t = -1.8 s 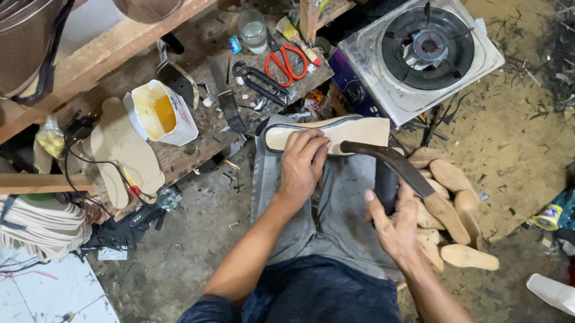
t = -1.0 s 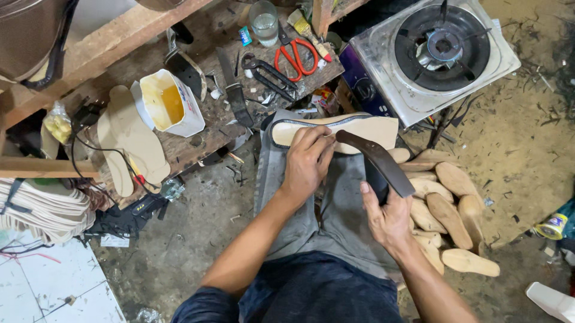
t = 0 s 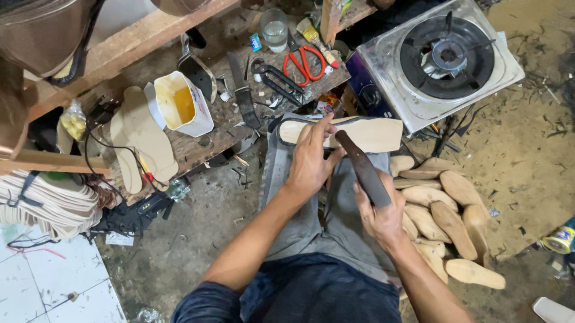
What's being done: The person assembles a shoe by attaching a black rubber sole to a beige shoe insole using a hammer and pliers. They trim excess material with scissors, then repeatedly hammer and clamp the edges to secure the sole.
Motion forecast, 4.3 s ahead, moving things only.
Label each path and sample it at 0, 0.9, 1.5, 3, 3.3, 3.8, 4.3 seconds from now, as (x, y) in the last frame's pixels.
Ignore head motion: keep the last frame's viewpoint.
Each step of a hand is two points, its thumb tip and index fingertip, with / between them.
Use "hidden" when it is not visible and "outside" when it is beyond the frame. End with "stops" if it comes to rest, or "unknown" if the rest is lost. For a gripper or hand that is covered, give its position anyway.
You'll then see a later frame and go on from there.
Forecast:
cobbler's hammer with black handle: (366, 178) (375, 276) stops
wooden shoe last with attached sole: (341, 135) (353, 108) (320, 89) (297, 203) (296, 199) (303, 186) (322, 197)
red-handled scissors: (300, 57) (300, 57) (300, 57) (303, 59) (316, 60) (364, 137) (359, 185)
left hand: (343, 153)/(331, 114) (337, 139)/(336, 96) (305, 104)/(333, 90) (289, 168)/(289, 168) (286, 165)/(287, 162) (295, 143)/(301, 138) (319, 155)/(326, 135)
right hand: (358, 185)/(367, 171) (400, 196)/(397, 192) (347, 174)/(341, 161) (301, 71)/(308, 44) (315, 65)/(323, 42) (350, 153)/(358, 155) (350, 192)/(365, 181)

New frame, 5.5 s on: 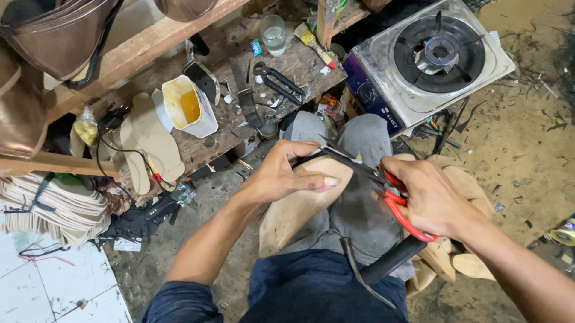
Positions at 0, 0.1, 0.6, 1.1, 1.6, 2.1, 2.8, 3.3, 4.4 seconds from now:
wooden shoe last with attached sole: (301, 199) (297, 200) (299, 208) (304, 163) (356, 190) (236, 129) (233, 115) (247, 123) (249, 123)
red-handled scissors: (382, 182) (385, 185) (379, 180) (404, 193) (428, 133) (345, 185) (356, 177) (347, 174) (335, 164)
left hand: (329, 186)/(333, 167) (328, 190)/(331, 174) (330, 194)/(334, 179) (262, 137)/(259, 124) (357, 245)/(358, 202) (304, 152)/(283, 132) (305, 163)/(283, 137) (310, 174)/(289, 145) (304, 164)/(291, 142)
right hand: (378, 197)/(396, 183) (380, 200)/(403, 187) (382, 192)/(395, 183) (358, 232)/(368, 194) (386, 164)/(398, 144) (326, 193)/(330, 165) (349, 181)/(359, 179) (342, 183)/(350, 170) (330, 174)/(339, 167)

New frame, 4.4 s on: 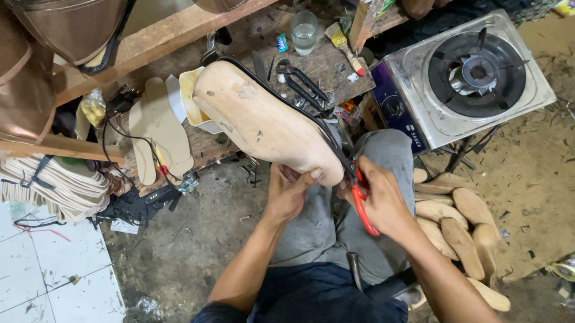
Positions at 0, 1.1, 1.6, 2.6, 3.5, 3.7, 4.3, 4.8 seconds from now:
wooden shoe last with attached sole: (266, 122) (299, 157) (298, 153) (343, 160) (354, 158) stops
red-handled scissors: (356, 182) (337, 66) stops
bronze leather shoe upper: (220, 4) (220, 4) (220, 4) (220, 4) (220, 4) outside (495, 97) (501, 64)
left hand: (319, 173)/(307, 147) (335, 190)/(323, 170) (335, 181)/(323, 164) (387, 182)/(415, 135) (282, 102)/(253, 73) outside (408, 99)/(409, 91) (438, 89)/(423, 85)
right hand: (346, 188)/(356, 182) (331, 75)/(345, 52) (358, 143)/(356, 147) (386, 163)/(389, 163) (408, 168)/(429, 158) (394, 180)/(413, 168) (381, 185)/(395, 175) (384, 197)/(408, 185)

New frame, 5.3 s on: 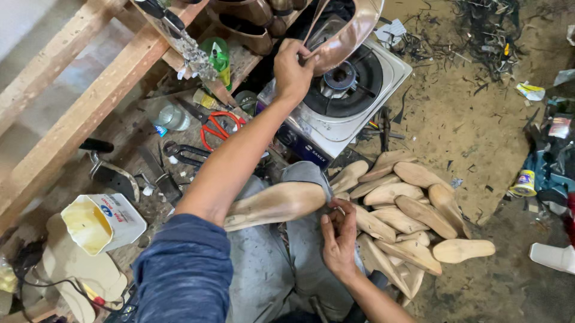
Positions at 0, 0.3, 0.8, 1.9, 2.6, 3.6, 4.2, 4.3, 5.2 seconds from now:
wooden shoe last with attached sole: (272, 204) (272, 204) (272, 204) (272, 204) (272, 204) (276, 203) (297, 204) (299, 204) (307, 205)
bronze leather shoe upper: (343, 36) (379, 38) (318, 86) (355, 83) (232, 208) (273, 204) (291, 204) stops
left hand: (318, 54)/(307, 50) (358, 39)/(347, 36) (281, 94)/(274, 87) (316, 92)/(311, 85) (173, 236)/(153, 217) (232, 236)/(222, 221) (252, 238)/(243, 220) (251, 238)/(242, 220) (261, 245)/(249, 223)
right hand: (325, 217)/(333, 200) (327, 216)/(333, 202) (322, 210)/(327, 194) (326, 203)/(330, 188) (322, 152)/(312, 146) (341, 174)/(346, 175) (361, 173)/(364, 171) stops

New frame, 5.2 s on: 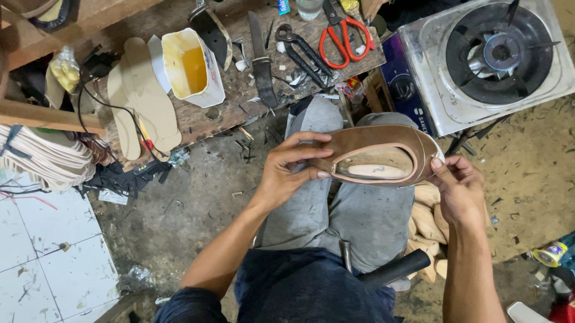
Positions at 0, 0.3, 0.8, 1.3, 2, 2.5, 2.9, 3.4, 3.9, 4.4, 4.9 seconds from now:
wooden shoe last with attached sole: (375, 164) (374, 165) (375, 168) (376, 170) (352, 160) (349, 153) (340, 127) (287, 150) (292, 144) (359, 123) (395, 128)
bronze leather shoe upper: (377, 156) (377, 159) (378, 160) (379, 162) (364, 158) (362, 155) (348, 136) (290, 149) (296, 143) (362, 122) (399, 129)
black metal pincers: (304, 54) (304, 54) (304, 54) (304, 54) (304, 54) (304, 54) (304, 54) (295, 43) (320, 60) (514, 175) (463, 206)
left hand: (325, 177)/(330, 151) (324, 177)/(328, 151) (323, 184)/(327, 157) (325, 186)/(330, 161) (296, 172)/(300, 152) (370, 203)/(380, 170) (388, 163)/(408, 140) (281, 147)/(262, 118) (292, 139)/(276, 108) (362, 116)/(361, 77) (402, 132)/(411, 93)
right hand: (437, 162)/(439, 163) (438, 162)/(440, 165) (437, 165)/(439, 168) (440, 164)/(440, 165) (426, 166)/(431, 167) (430, 168)/(429, 168) (427, 145)/(417, 153) (296, 56)/(301, 52) (317, 77)/(327, 66) (492, 157)/(485, 130) (448, 213)/(435, 196)

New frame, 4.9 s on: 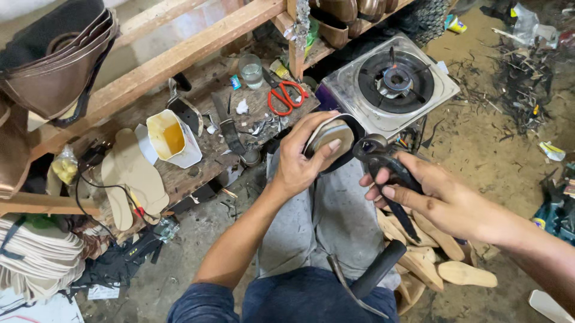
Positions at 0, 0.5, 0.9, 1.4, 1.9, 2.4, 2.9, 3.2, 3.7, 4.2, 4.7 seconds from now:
wooden shoe last with attached sole: (329, 142) (334, 165) (336, 160) (332, 133) (319, 158) (323, 171) (327, 176) (322, 177) (320, 179) (326, 182) (325, 187)
bronze leather shoe upper: (332, 142) (339, 170) (342, 164) (336, 134) (325, 161) (331, 171) (336, 174) (332, 175) (329, 176) (333, 179) (332, 183)
black metal pincers: (388, 178) (405, 211) (425, 195) (407, 179) (331, 288) stops
left hand: (335, 143)/(330, 115) (354, 185)/(362, 163) (357, 176)/(366, 152) (335, 132)/(338, 105) (357, 169)/(369, 155) (370, 207)/(383, 181) (281, 184)/(283, 163) (275, 181)/(278, 167) (270, 180)/(272, 167) (279, 187)/(282, 170) (280, 200)/(282, 178)
right hand: (386, 190)/(375, 183) (387, 217)/(377, 207) (387, 191)/(405, 200) (395, 188)/(400, 177) (384, 184)/(379, 169) (392, 187)/(392, 187) (390, 177)/(390, 177) (389, 180)/(390, 179) (384, 185)/(386, 183) stops

